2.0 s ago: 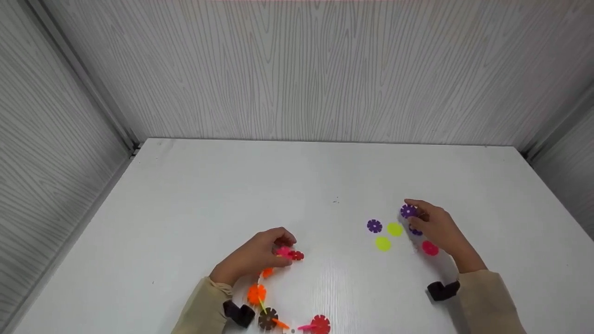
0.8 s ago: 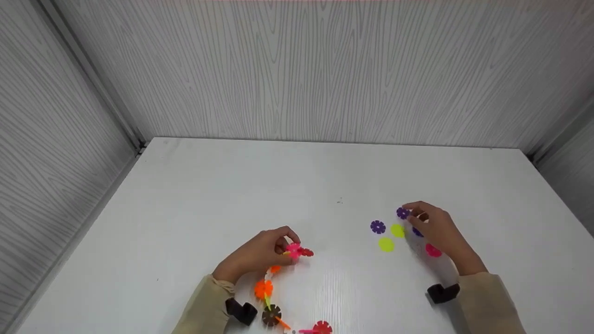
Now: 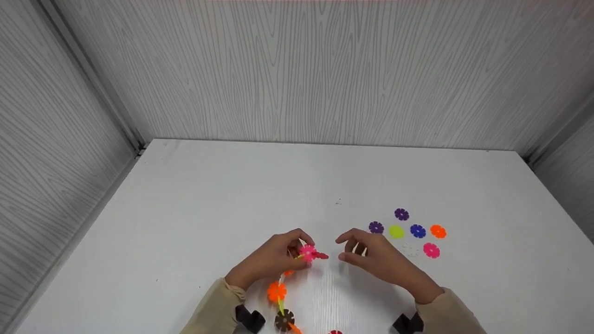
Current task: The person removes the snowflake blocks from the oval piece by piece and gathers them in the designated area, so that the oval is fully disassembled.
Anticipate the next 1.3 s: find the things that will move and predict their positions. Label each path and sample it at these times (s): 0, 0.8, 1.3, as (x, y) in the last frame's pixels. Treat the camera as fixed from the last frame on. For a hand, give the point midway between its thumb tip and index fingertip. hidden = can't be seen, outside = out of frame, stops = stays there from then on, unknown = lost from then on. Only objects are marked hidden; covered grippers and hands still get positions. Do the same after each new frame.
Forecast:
red snowflake block: (321, 255) (326, 261) (332, 261)
right hand: (334, 246) (326, 260) (333, 263)

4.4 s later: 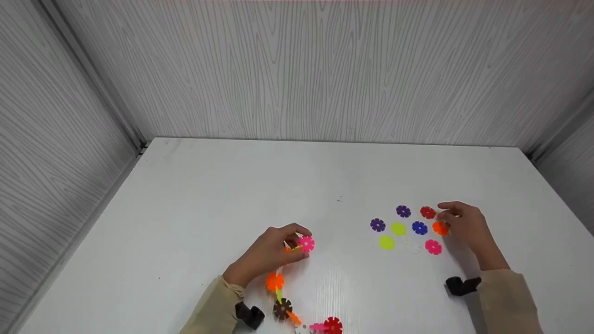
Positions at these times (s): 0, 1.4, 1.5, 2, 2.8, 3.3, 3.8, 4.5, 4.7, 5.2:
pink snowflake block: (306, 244) (319, 250) (319, 250) (322, 251) (331, 260) (336, 268) (341, 274) (353, 271) (375, 244) (382, 235)
yellow snowflake block: (297, 247) (307, 251) (307, 251) (310, 253) (318, 259) (323, 266) (327, 271) (317, 260) (308, 252) (311, 256)
orange snowflake block: (288, 250) (296, 252) (296, 253) (298, 253) (304, 258) (309, 264) (312, 268) (306, 258) (294, 250) (298, 255)
left hand: (305, 243) (314, 246) (315, 247) (313, 249) (317, 256) (317, 265) (321, 270) (307, 261) (301, 252) (304, 256)
right hand: (436, 206) (353, 226) (348, 230) (329, 248) (322, 258) (331, 267) (338, 273) (348, 267) (367, 245) (375, 233)

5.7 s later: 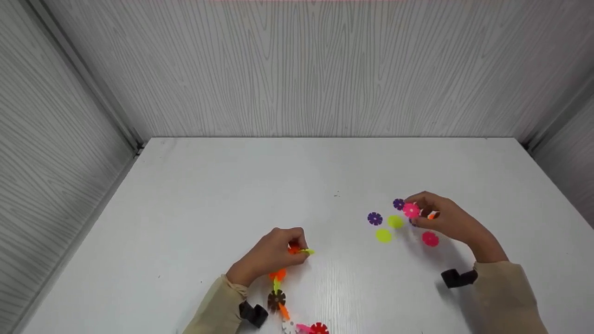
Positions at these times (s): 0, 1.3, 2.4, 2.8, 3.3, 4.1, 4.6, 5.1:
chain of multicolored snowflake blocks: (276, 300) (276, 302) (277, 301) (277, 302) (277, 300) (280, 285) (288, 288) (287, 285)
pink snowflake block: (411, 211) (452, 213) stops
yellow snowflake block: (308, 250) (310, 255) (316, 259) (313, 262) (313, 260) (325, 255) (330, 252) (333, 250)
orange snowflake block: (294, 250) (296, 253) (301, 255) (301, 258) (300, 259) (312, 250) (317, 250) (321, 248)
left hand: (300, 250) (303, 254) (311, 256) (308, 256) (302, 257) (315, 249) stops
right hand: (404, 209) (444, 208) (411, 199) (384, 209) (365, 221) (330, 249) (331, 252) (332, 253)

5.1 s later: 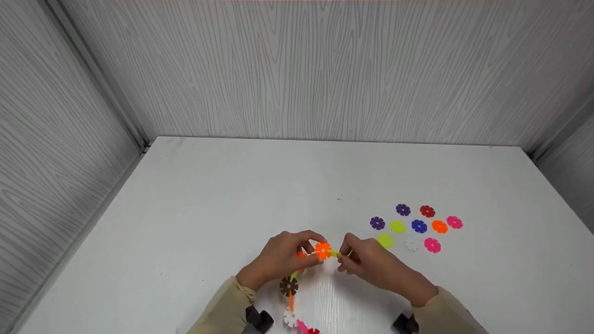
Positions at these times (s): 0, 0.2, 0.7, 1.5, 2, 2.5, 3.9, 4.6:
chain of multicolored snowflake blocks: (289, 286) (289, 285) (290, 284) (257, 273) (263, 275) (268, 282) (261, 282) (263, 279)
yellow snowflake block: (335, 253) (336, 254) (338, 253) (389, 239) (410, 234) (442, 237) (459, 238) hidden
orange snowflake block: (323, 250) (324, 250) (325, 249) (284, 232) (292, 236) (296, 241) (290, 241) (295, 243)
white snowflake block: (311, 254) (312, 254) (314, 253) (274, 237) (282, 240) (286, 246) stops
left hand: (318, 248) (320, 248) (321, 247) (283, 231) (290, 234) (296, 239) (288, 240) (290, 240)
right hand: (335, 256) (337, 258) (337, 258) (392, 242) (410, 232) (442, 232) (461, 231) (422, 229)

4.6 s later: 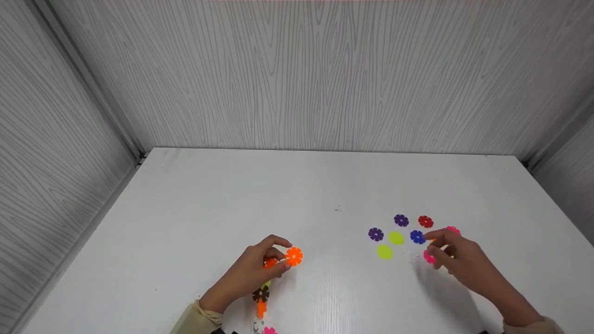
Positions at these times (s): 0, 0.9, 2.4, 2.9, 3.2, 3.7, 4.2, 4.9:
chain of multicolored snowflake blocks: (261, 294) (264, 295) (268, 299) (249, 286) (256, 292) stops
orange snowflake block: (293, 256) (305, 265) (310, 274) (347, 261) (355, 254) (389, 246) (431, 239) (454, 245)
white snowflake block: (282, 260) (291, 266) (295, 272) (274, 254) (283, 261) stops
left hand: (288, 252) (293, 260) (295, 271) (275, 253) (284, 259) stops
right hand: (421, 240) (333, 254) (300, 272) (331, 256) (342, 250) (376, 243) (420, 233) (445, 239)

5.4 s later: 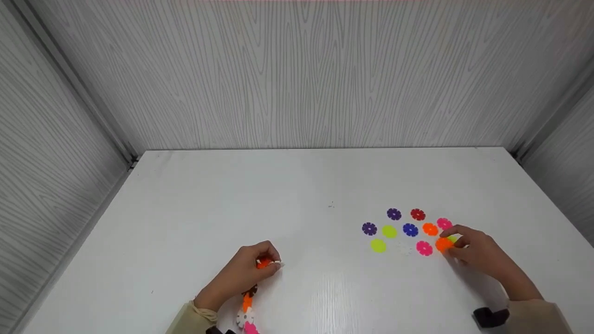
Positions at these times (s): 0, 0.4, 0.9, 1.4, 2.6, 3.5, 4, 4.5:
chain of multicolored snowflake blocks: (251, 292) (251, 292) (250, 293) (250, 293) (261, 293) (269, 298) (270, 300) (274, 306)
white snowflake block: (278, 263) (278, 263) (278, 265) (277, 265) (288, 267) (297, 269) (304, 273) (333, 269)
left hand: (276, 260) (276, 260) (277, 262) (276, 263) (277, 266) (287, 269) (293, 272) (297, 277)
right hand: (439, 241) (436, 244) (439, 238) (405, 240) (318, 256) (294, 267) (303, 275) (334, 272)

